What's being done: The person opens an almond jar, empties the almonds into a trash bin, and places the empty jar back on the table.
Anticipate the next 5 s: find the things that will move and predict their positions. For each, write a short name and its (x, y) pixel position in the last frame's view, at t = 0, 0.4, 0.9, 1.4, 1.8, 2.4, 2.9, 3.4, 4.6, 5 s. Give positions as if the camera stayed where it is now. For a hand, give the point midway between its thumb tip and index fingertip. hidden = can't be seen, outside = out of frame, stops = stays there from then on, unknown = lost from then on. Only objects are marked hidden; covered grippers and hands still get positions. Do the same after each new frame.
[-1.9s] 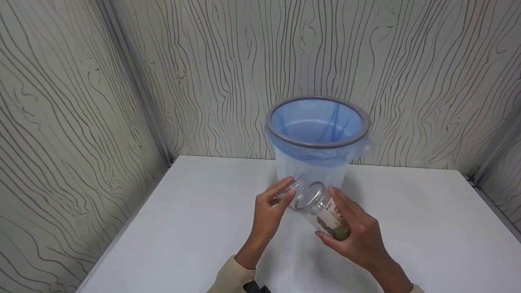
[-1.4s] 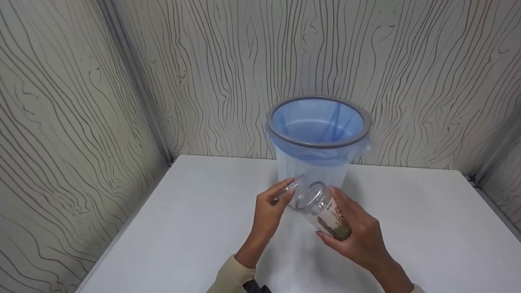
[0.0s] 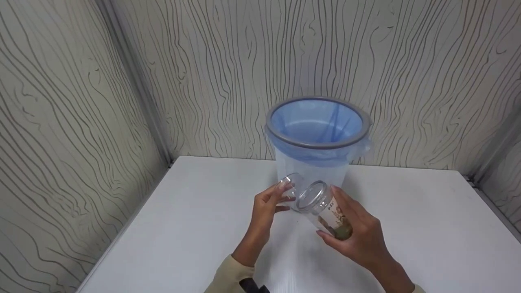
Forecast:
clear round plastic lid: (293, 190) (293, 191) (293, 193) (290, 194) (289, 194) (288, 194) (288, 194) (287, 195) (290, 201) (291, 203)

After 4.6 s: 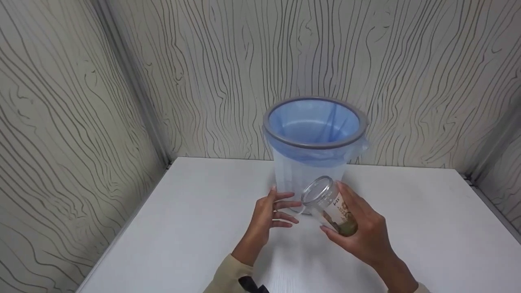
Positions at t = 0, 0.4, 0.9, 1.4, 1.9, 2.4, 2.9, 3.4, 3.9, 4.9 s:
clear round plastic lid: (288, 201) (289, 203) (290, 206) (290, 210) (289, 214) (288, 217) (288, 221) (288, 224) (287, 227) (286, 234)
left hand: (292, 198) (293, 200) (293, 202) (294, 204) (292, 206) (291, 208) (291, 211) (290, 213) (290, 216) (287, 222)

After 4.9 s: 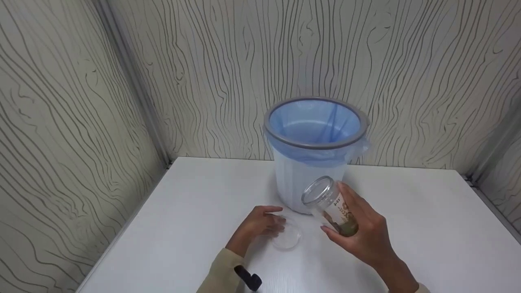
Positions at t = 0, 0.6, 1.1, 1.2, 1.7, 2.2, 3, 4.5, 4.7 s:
left hand: (287, 222) (286, 221) (286, 219) (286, 219) (281, 214) (273, 195) (259, 150) (278, 123) (280, 121)

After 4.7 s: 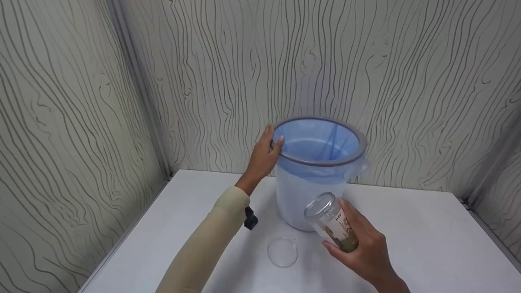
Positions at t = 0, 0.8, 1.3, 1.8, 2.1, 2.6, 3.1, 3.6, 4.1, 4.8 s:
clear almond jar with label: (331, 222) (330, 223) (328, 224) (330, 224) (332, 223) (334, 219) (337, 213) (336, 206) (338, 197) (336, 185)
right hand: (338, 229) (336, 229) (335, 230) (336, 230) (338, 231) (341, 226) (343, 222) (342, 213) (344, 203) (342, 192)

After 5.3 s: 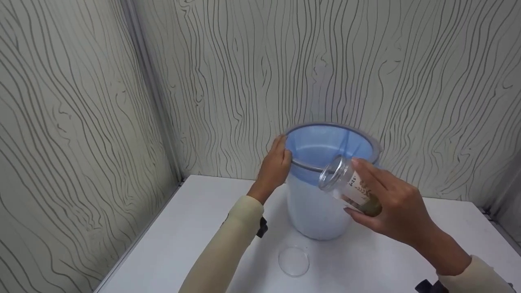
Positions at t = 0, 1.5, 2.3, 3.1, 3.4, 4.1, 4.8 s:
clear almond jar with label: (350, 187) (355, 166) (356, 161) (356, 157) (357, 156) (361, 152) (365, 149)
right hand: (356, 193) (361, 173) (364, 172) (365, 168) (365, 166) (369, 160) (374, 159)

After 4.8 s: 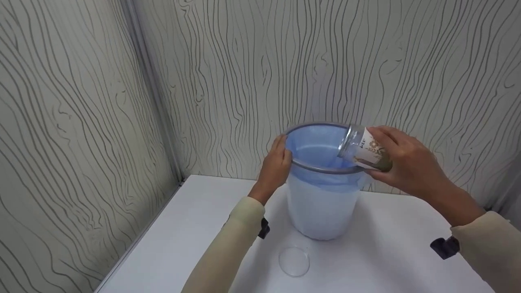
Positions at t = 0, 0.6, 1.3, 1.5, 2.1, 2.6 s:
clear almond jar with label: (366, 149) (368, 147) (375, 142) stops
right hand: (375, 159) (379, 155) (385, 151) stops

